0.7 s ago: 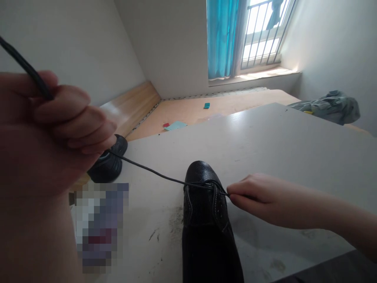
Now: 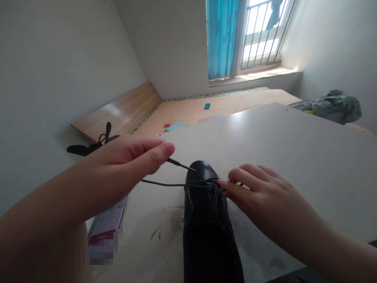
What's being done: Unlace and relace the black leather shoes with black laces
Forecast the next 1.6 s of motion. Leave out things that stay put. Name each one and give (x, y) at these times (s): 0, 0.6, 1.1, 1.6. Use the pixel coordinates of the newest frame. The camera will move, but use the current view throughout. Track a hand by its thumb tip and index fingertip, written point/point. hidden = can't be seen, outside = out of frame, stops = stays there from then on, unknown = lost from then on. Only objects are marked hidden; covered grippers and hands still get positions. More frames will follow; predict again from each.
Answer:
black leather shoe: (210, 222) (210, 223) (213, 224) (217, 225)
black shoelace: (176, 185) (190, 186) (191, 185) (195, 188)
left hand: (168, 148)/(146, 169) (180, 194)/(161, 208) (170, 196)/(163, 209) (173, 197)/(168, 209)
right hand: (230, 188)/(225, 193) (218, 209)/(213, 192) (233, 203)/(223, 202) (228, 195)/(229, 200)

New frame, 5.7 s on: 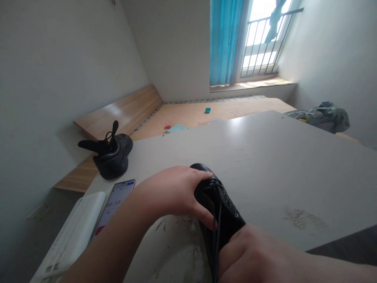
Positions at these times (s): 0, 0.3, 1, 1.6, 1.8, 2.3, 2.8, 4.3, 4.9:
black shoelace: (219, 214) (229, 171) (206, 153) (201, 168) (204, 176) (199, 185) (216, 184) (223, 184) (217, 187)
left hand: (216, 229)/(213, 174) (216, 231)/(214, 178) (214, 157)/(204, 174) (157, 108)/(154, 125) (139, 104)/(137, 111) (149, 120)/(146, 137) (190, 195)/(185, 213) (196, 205)/(190, 225) (206, 199)/(198, 209)

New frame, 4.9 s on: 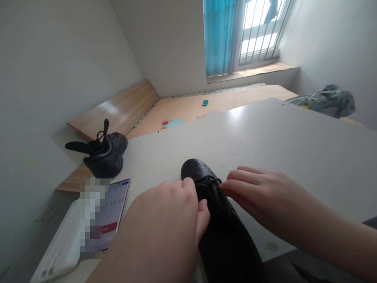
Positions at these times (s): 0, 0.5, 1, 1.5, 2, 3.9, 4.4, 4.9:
black leather shoe: (219, 222) (217, 225) (214, 225) (215, 232) hidden (215, 222) (215, 228) (215, 228)
black shoelace: (211, 183) (201, 183) (207, 182) (211, 183) hidden (221, 232) (201, 144) (197, 159)
left hand: (198, 198)/(191, 208) (187, 214)/(194, 225) (187, 206)/(191, 219) (194, 191)/(198, 201) unknown
right hand: (233, 187)/(227, 200) (220, 212)/(206, 197) (227, 197)/(221, 206) (222, 192)/(219, 204) unknown

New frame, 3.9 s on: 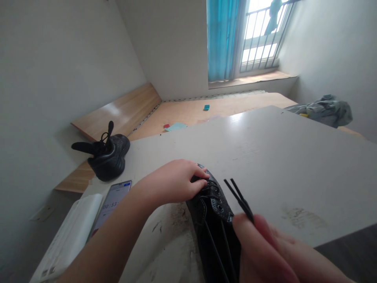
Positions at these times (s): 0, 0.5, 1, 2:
black shoelace: (223, 232) (205, 150) (200, 164) (216, 147)
left hand: (207, 183)/(212, 183) (214, 155)/(211, 180) (212, 146)/(212, 168) (220, 173)/(221, 174)
right hand: (259, 212)/outside (196, 98)/(191, 119) (219, 156)/(209, 179) (211, 145)/(192, 144)

